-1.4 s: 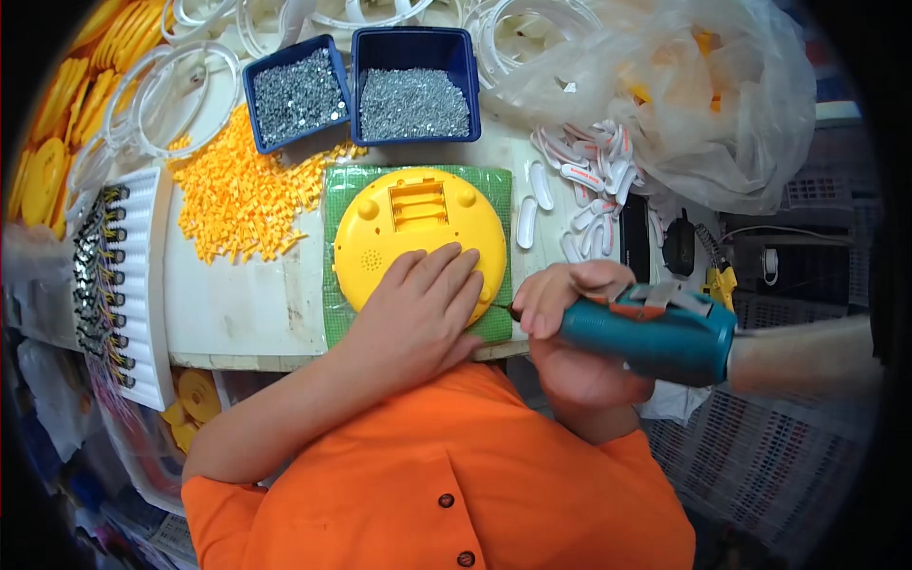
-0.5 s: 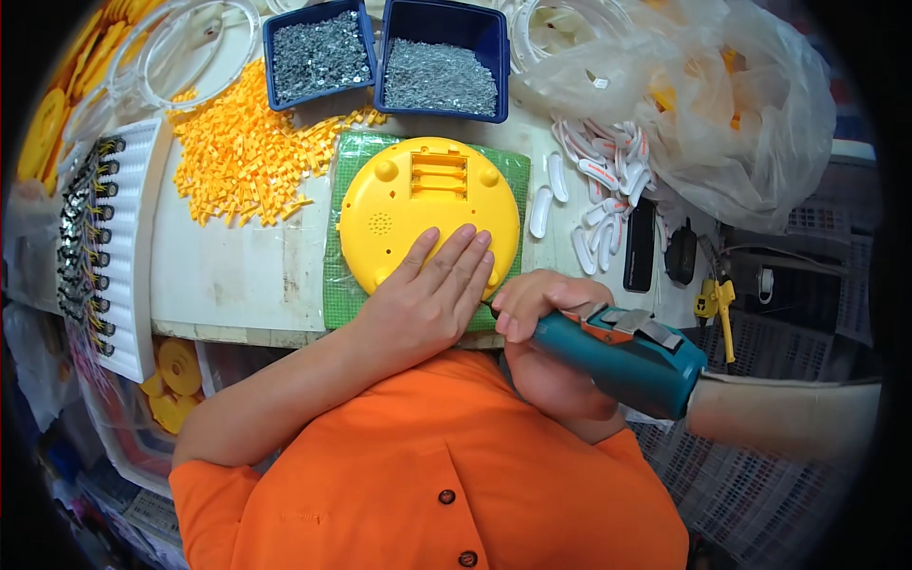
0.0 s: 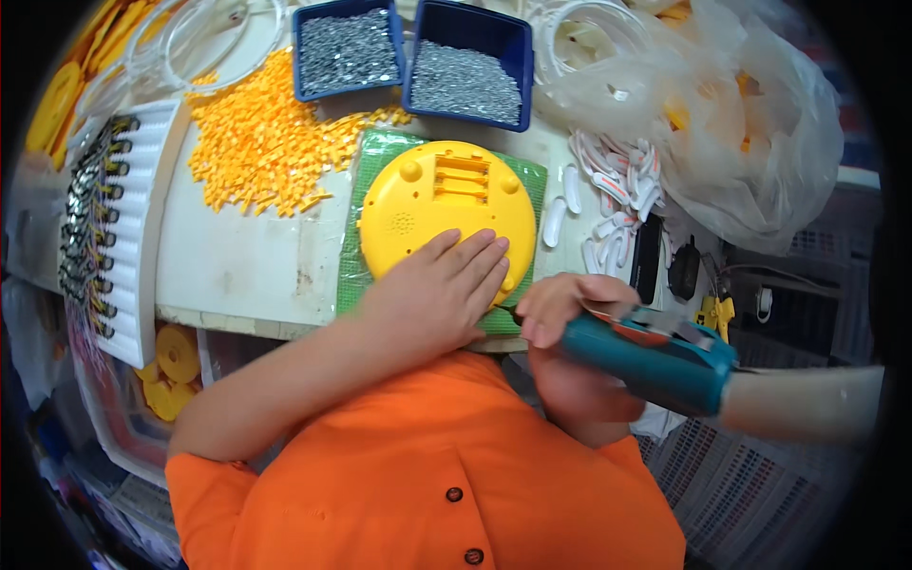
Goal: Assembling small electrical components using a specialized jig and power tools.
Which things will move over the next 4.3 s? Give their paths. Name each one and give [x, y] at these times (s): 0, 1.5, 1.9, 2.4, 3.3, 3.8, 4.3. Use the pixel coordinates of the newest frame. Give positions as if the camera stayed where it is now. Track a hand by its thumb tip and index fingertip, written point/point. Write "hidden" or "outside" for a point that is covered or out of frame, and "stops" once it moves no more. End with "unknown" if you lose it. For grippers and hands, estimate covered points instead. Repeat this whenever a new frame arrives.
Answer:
round yellow assembled toy: [447, 225] [455, 229] [398, 259] [239, 356] [147, 409] [188, 405] [148, 425]
teal electric screwdriver: [638, 356] [633, 57] stops
left hand: [473, 324]/[497, 266] [416, 284]/[408, 193] [333, 326]/[295, 222] [241, 447]/[240, 443] [158, 444]/[163, 433] [166, 403]/[181, 394] [80, 406]/[77, 406]
right hand: [613, 351]/[552, 281] [577, 240]/[612, 167] [487, 305]/[479, 186] [283, 228]/[261, 265] [318, 325]/[296, 301] [338, 318]/[312, 299] [358, 269]/[346, 264]

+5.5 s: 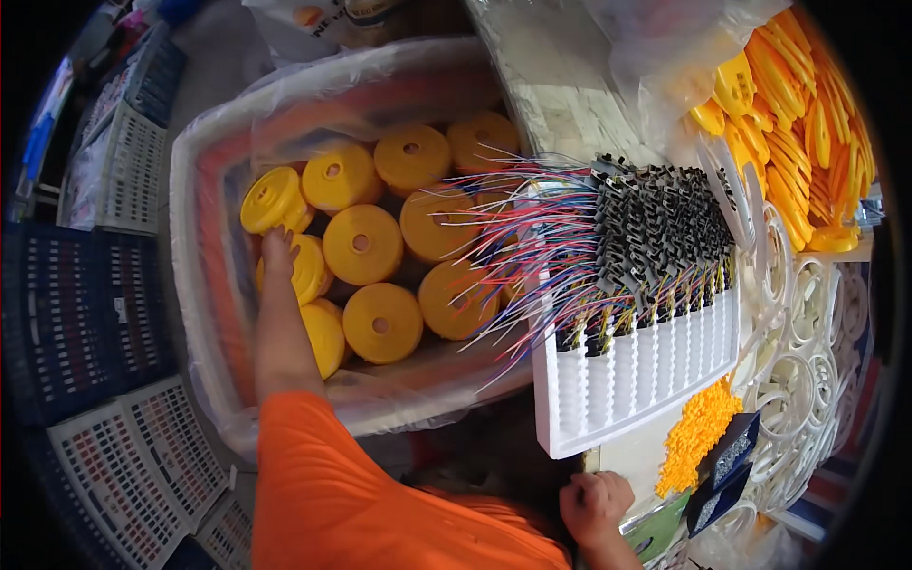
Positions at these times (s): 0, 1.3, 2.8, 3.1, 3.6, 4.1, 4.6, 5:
round yellow housing shell: hidden hidden [615, 510] [608, 508] [623, 531] [657, 546] [650, 547] [647, 543]
small white gearbox: hidden hidden hidden hidden [808, 348] [652, 556] [659, 548] [654, 540]
left hand: [278, 227]/[277, 222] [793, 212]/[802, 202] [659, 485]/[663, 464] [779, 339]/[777, 322] [798, 339]/[805, 332] [624, 554]/[639, 563] [636, 548]/[680, 532] [632, 544]/[671, 532]
right hand: [575, 480]/[575, 478] [623, 538]/[626, 537] [635, 545]/[640, 525] [626, 536]/[640, 526] [649, 553]/[656, 549] [640, 557]/[652, 547] [634, 552]/[641, 551] [636, 546]/[640, 543]

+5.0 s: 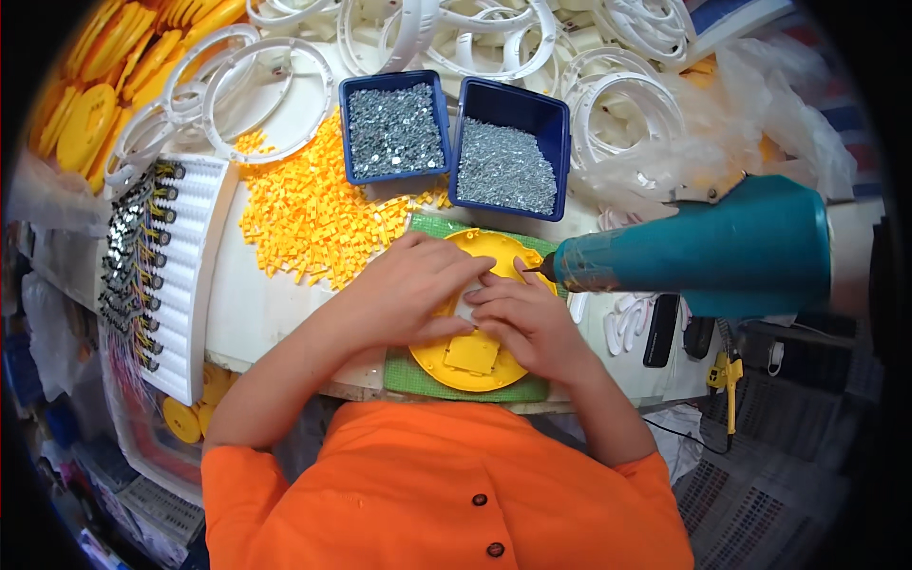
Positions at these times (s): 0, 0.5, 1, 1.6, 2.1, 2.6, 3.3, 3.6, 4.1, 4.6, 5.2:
teal electric screwdriver: [698, 254] [698, 254] [698, 254] [698, 254] [698, 254] [698, 254] [698, 254] [698, 254] [698, 254] [667, 278] [596, 357]
small white gearbox: [470, 304] [481, 321] [475, 314] stops
left hand: [465, 330]/[494, 265] [461, 341]/[486, 301] [491, 169]/[482, 158] [478, 191]/[475, 186] [452, 297]/[454, 289] [451, 306]/[460, 295] [489, 163]/[485, 155] [484, 193]/[481, 186] [450, 347]/[449, 338] [456, 335]/[477, 286] [469, 326]/[483, 276]
right hand: [491, 319]/[484, 314] [516, 164]/[520, 159] [534, 280]/[531, 272] [499, 312]/[499, 303] [493, 300]/[490, 288] [531, 185]/[535, 173] [504, 336]/[508, 327] [500, 347]/[500, 338] [720, 203]/[635, 99] [713, 331]/[603, 219] [569, 364]/[504, 318]

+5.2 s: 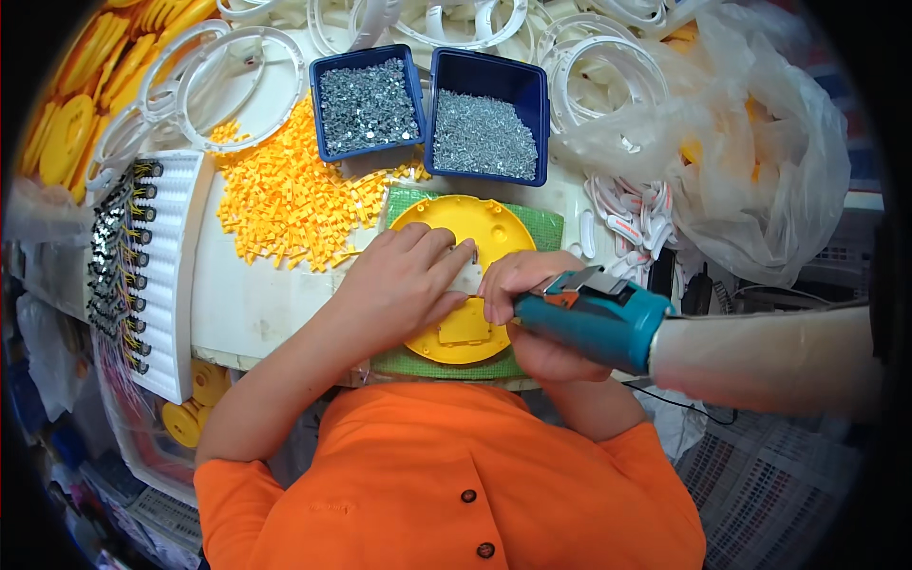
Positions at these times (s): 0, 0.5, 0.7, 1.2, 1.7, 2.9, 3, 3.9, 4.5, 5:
teal electric screwdriver: [591, 319] [628, 249] [612, 246] [605, 248] [544, 238] [596, 329] [594, 324] [675, 140] stops
small speaker with wired circuit board: hidden hidden hidden hidden hidden hidden hidden [154, 187] [395, 336] [415, 289]
left hand: [457, 299]/[468, 246] [441, 332]/[449, 272] [431, 355]/[442, 305] [429, 344]/[441, 305] [433, 344]/[446, 306] [456, 353]/[471, 297] [455, 353]/[469, 299] [153, 206]/[146, 201] [364, 343]/[355, 333] [382, 274]/[379, 247]
right hand: [562, 327]/[489, 284] [686, 289]/[544, 171] [661, 279]/[524, 177] [647, 262]/[506, 179] [567, 228]/[450, 207] [605, 345]/[509, 296] [603, 349]/[508, 296] [650, 248]/[662, 202] [417, 306]/[388, 312] [432, 299]/[430, 283]

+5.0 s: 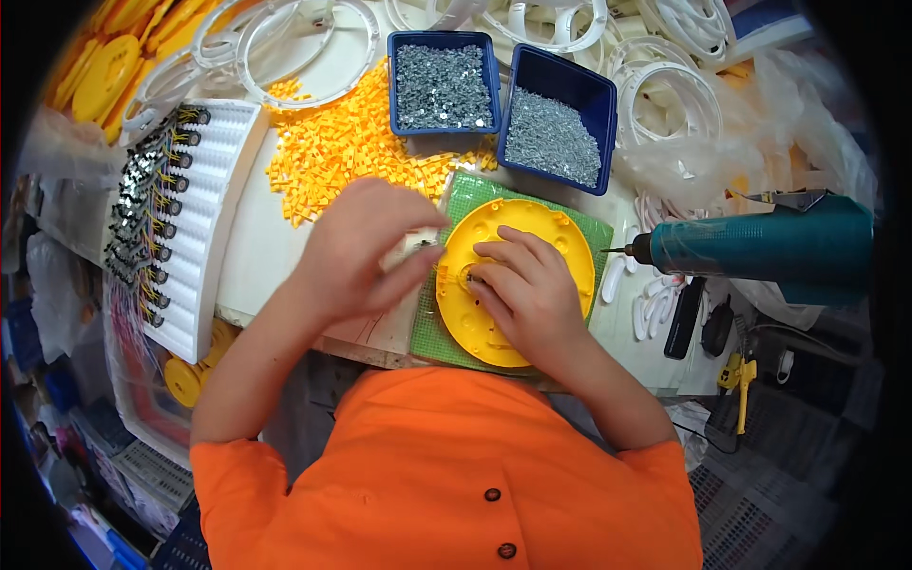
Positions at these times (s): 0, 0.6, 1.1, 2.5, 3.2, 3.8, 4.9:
teal electric screwdriver: [762, 248] [762, 248] [746, 180] [678, 280] [630, 251] [603, 260] [673, 285]
left hand: [440, 258]/[444, 230] [429, 103]/[423, 96] [437, 131]/[429, 125] [436, 154]/[433, 130] [462, 344]/[453, 312] [464, 350]/[457, 310] [471, 257]/[477, 253]
right hand: [479, 291]/[481, 274] [489, 294]/[488, 269] [797, 250]/[673, 103] [744, 324]/[602, 200] [695, 291]/[563, 184] [643, 288]/[512, 211] [726, 324]/[591, 203]

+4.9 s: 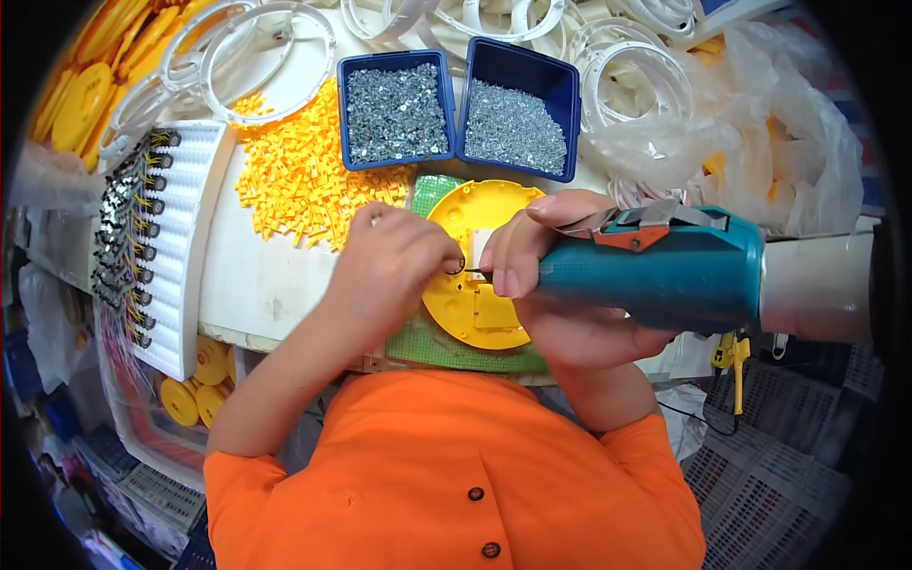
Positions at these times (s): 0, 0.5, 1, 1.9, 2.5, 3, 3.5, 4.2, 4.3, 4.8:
teal electric screwdriver: [641, 268] [657, 267] [616, 269] [700, 114] stops
yellow soldering gun: [740, 356] [740, 356] [740, 356] [740, 356] [740, 356] [740, 356] [737, 399] [559, 352] [553, 349] [550, 346]
left hand: [440, 256]/[445, 251] [461, 289]/[456, 274] [451, 337]/[455, 252] [395, 292]/[372, 275] [357, 295]/[371, 265] [358, 280]/[359, 272] [439, 301]/[441, 294] [443, 306]/[443, 305] [449, 299]/[447, 297] [457, 288]/[450, 285]
right hand: [705, 305]/[544, 189] [718, 304]/[552, 189] [665, 306]/[519, 204] [750, 278]/[656, 115] [644, 314]/[650, 292] [720, 362]/[713, 353] [744, 416]/[746, 395] [561, 381]/[580, 345] [557, 378]/[578, 351] [553, 380]/[573, 349]

